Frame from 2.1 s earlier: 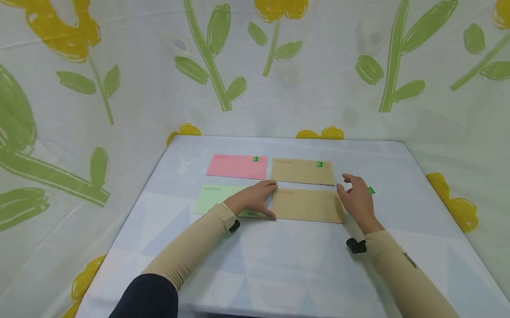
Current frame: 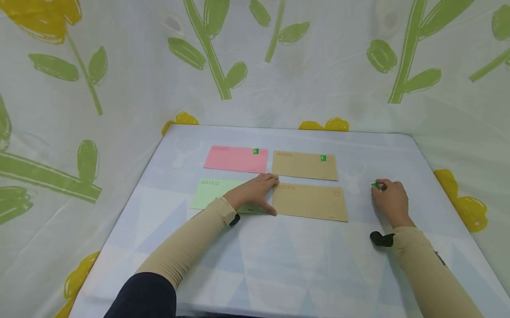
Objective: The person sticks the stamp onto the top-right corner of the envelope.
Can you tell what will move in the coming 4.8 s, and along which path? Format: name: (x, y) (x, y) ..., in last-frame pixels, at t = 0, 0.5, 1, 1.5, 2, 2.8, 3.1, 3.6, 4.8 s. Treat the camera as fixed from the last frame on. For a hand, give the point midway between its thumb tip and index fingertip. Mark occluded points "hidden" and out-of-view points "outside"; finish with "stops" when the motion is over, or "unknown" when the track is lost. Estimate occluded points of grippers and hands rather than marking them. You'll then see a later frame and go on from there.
small green postage stamp: (375, 185) (376, 186) (376, 186) (374, 188) (374, 187) (369, 187) (364, 186) (352, 186) (331, 191)
right hand: (376, 185) (377, 186) (377, 186) (379, 186) (379, 186) (374, 183) (370, 183) (357, 182) (335, 189)

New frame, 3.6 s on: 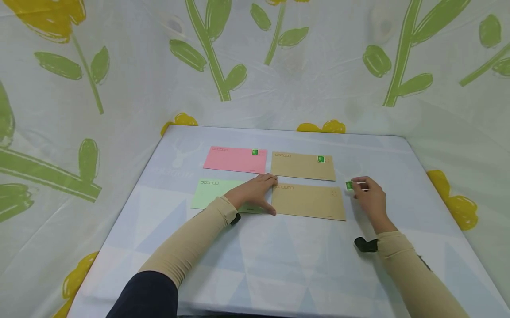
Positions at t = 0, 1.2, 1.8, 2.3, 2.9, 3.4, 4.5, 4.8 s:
small green postage stamp: (349, 185) (329, 190) stops
right hand: (354, 182) (333, 188) (333, 190) (332, 190) (334, 189) (334, 189) (329, 192) (328, 193)

